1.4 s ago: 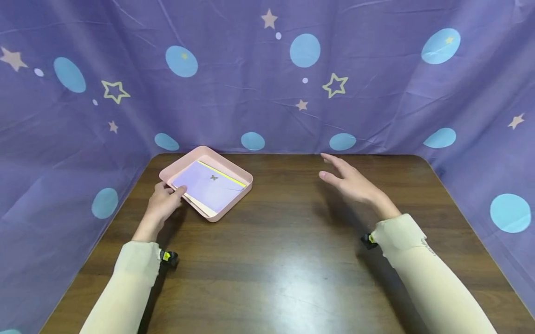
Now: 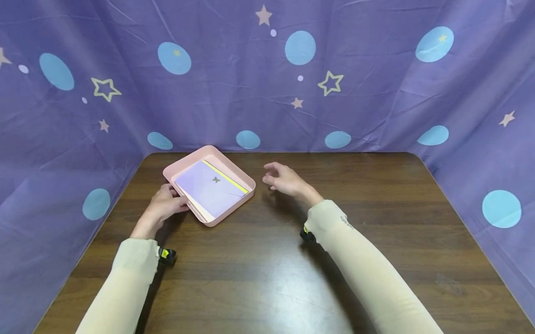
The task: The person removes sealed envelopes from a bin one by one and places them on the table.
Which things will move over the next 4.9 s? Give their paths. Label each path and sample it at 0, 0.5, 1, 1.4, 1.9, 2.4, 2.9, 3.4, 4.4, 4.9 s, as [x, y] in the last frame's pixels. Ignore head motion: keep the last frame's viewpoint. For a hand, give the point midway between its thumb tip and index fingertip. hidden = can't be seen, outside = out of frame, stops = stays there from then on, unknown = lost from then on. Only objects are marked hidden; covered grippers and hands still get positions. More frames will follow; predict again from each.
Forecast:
pink plastic tray: [209, 185] [218, 188] [223, 189] [228, 190] [233, 191] [240, 192] [247, 191] [254, 192] [272, 192] [281, 194]
purple envelope: [210, 188] [216, 191] [221, 193] [225, 194] [230, 195] [236, 195] [243, 195] [251, 195] [269, 196] [278, 198]
left hand: [181, 193] [185, 192] [189, 190] [193, 189] [197, 188] [204, 187] [210, 185] [219, 185] [238, 183] [247, 184]
right hand: [257, 173] [256, 179] [254, 183] [255, 185] [259, 189] [264, 192] [270, 196] [276, 195] [296, 199] [305, 203]

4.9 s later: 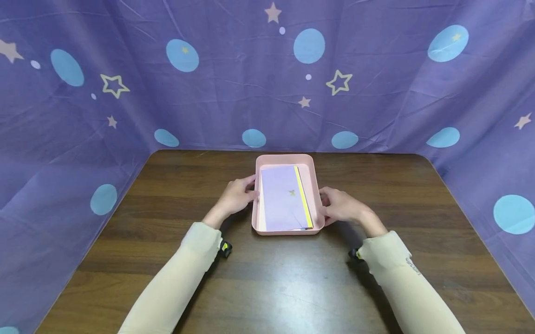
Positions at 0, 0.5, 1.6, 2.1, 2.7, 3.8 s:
pink plastic tray: [287, 194] [295, 197] [308, 199] stops
purple envelope: [283, 198] [291, 200] [302, 203] [302, 204] [302, 204] [296, 202]
left hand: [253, 183] [260, 184] [271, 188] [271, 193] stops
right hand: [311, 203] [320, 206] [334, 209] [331, 194] [311, 196] [305, 199]

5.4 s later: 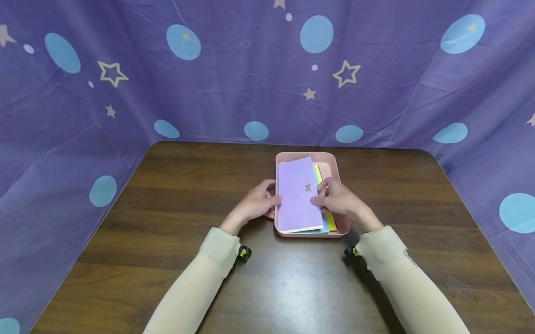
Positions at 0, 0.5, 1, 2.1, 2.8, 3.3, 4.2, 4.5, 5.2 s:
purple envelope: [299, 194] [307, 192] [324, 189] [391, 163] [403, 166] [395, 165] [389, 171] [385, 175] [384, 175]
right hand: [309, 197] [318, 190] [333, 179] [400, 146] [409, 148] [406, 151] [395, 157] [390, 162] [389, 165]

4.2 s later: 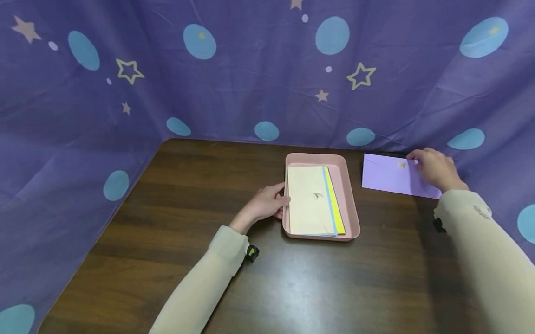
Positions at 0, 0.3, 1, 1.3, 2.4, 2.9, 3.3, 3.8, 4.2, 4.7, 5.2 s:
purple envelope: [401, 175] [396, 179] [395, 179] [392, 175] stops
right hand: [408, 161] [402, 166] [401, 170] [398, 167] [358, 156] [325, 192] [321, 195] [320, 195] [321, 194] [315, 200] [316, 201]

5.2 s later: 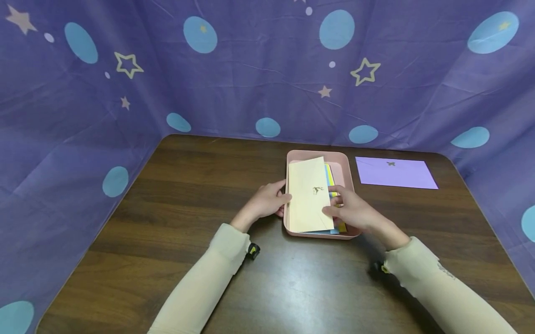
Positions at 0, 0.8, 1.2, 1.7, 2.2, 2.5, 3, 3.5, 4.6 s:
cream envelope: [309, 195] [330, 181] [348, 172] [365, 166] [374, 166] [383, 169] [401, 173] [413, 181] [414, 198]
right hand: [317, 199] [342, 184] [362, 174] [380, 168] [390, 165] [400, 165] [417, 163] [428, 165] [422, 180]

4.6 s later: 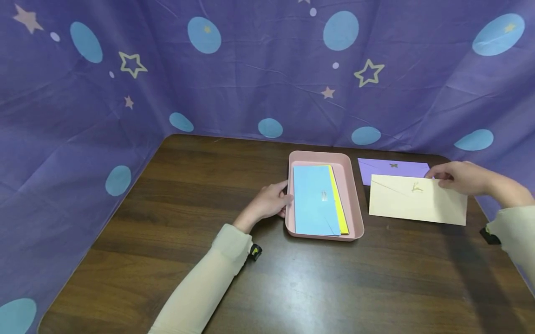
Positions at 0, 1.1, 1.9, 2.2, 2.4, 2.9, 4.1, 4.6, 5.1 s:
right hand: [425, 182] [414, 187] [413, 190] [413, 190] [413, 192] [414, 191] [412, 193] [392, 174] [352, 182]

